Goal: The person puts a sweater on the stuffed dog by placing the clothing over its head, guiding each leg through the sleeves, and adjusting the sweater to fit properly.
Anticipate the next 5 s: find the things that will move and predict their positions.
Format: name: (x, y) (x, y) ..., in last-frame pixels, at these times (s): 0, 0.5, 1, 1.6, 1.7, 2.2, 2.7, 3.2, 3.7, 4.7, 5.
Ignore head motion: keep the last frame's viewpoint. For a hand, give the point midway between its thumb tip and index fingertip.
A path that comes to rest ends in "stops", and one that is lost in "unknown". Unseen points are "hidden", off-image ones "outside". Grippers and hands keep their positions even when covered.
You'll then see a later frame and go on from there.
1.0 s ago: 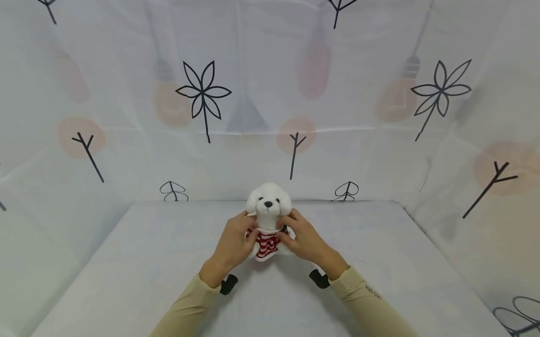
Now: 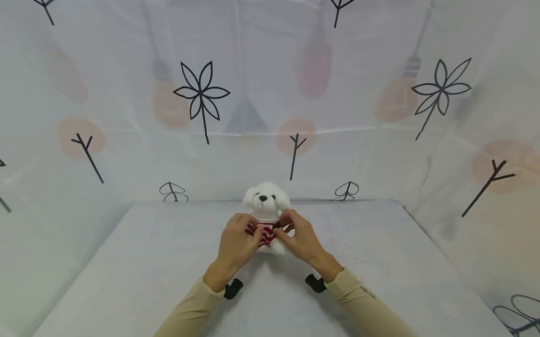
white stuffed dog: (267, 218) (261, 216) (262, 220) (264, 226) (264, 227) (264, 230) (264, 232) (267, 232) (266, 233) (265, 230) (264, 229)
red and white striped sweater: (265, 233) (258, 226) (257, 228) (261, 237) (261, 238) (264, 243) (264, 245) (266, 245) (267, 245) (266, 235) (266, 235)
left hand: (267, 227) (264, 225) (263, 222) (266, 217) (266, 218) (265, 218) (264, 218) (259, 215) (263, 215) (259, 218) (261, 219)
right hand: (283, 227) (276, 230) (279, 228) (285, 215) (285, 216) (286, 218) (284, 219) (283, 225) (288, 219) (284, 221) (280, 227)

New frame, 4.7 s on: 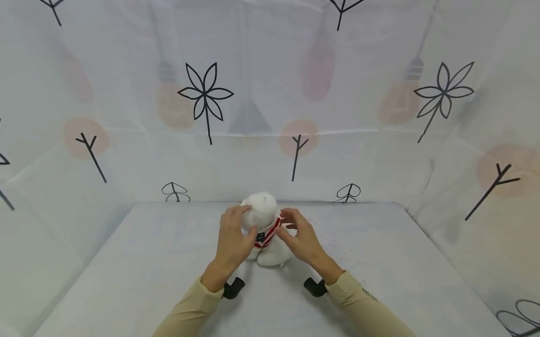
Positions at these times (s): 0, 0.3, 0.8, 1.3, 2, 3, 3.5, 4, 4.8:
white stuffed dog: (266, 229) (265, 229) (263, 233) (264, 231) (265, 232) (267, 237) (267, 237) stops
left hand: (260, 218) (262, 218) (257, 219) (264, 229) (266, 234) (264, 232) (269, 234) (271, 236) (277, 244)
right hand: (285, 221) (281, 227) (277, 233) (281, 230) (279, 235) (285, 233) (282, 234) stops

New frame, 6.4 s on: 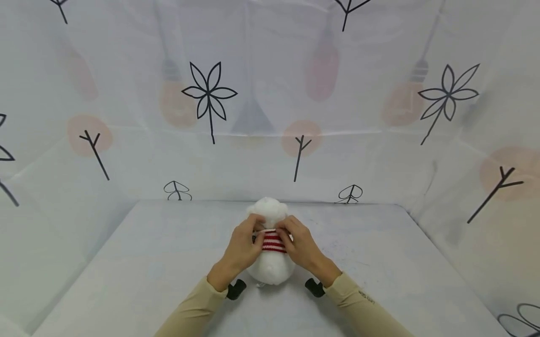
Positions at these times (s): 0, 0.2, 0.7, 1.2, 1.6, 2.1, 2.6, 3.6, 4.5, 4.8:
white stuffed dog: (271, 241) (271, 240) (271, 240) (270, 233) (270, 230) (270, 233) (271, 231) stops
red and white striped sweater: (272, 242) (272, 241) (273, 242) (270, 232) (270, 230) (270, 234) stops
left hand: (272, 228) (272, 228) (271, 235) (271, 240) (272, 238) (270, 235) (274, 240) (267, 243) (266, 253) (270, 233)
right hand: (284, 232) (283, 232) (282, 233) (285, 235) (283, 237) (284, 234) (285, 237) (293, 240) (297, 248) (289, 234)

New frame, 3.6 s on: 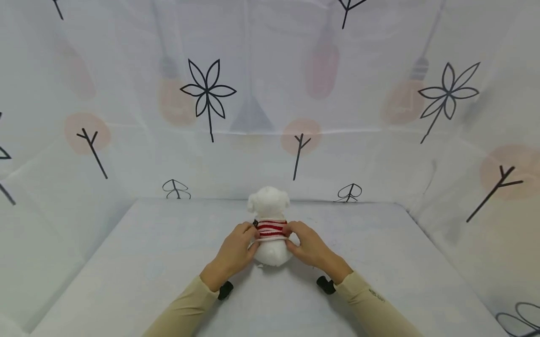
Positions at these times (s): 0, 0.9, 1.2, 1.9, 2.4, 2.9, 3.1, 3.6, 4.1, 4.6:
left hand: (266, 242) (265, 252) (269, 232) (277, 236) (262, 213) (269, 225) (265, 223) (264, 205) (271, 224) (265, 212)
right hand: (292, 239) (296, 247) (288, 233) (294, 225) (287, 231) (295, 224) (295, 222) (281, 218) (293, 211) (290, 217)

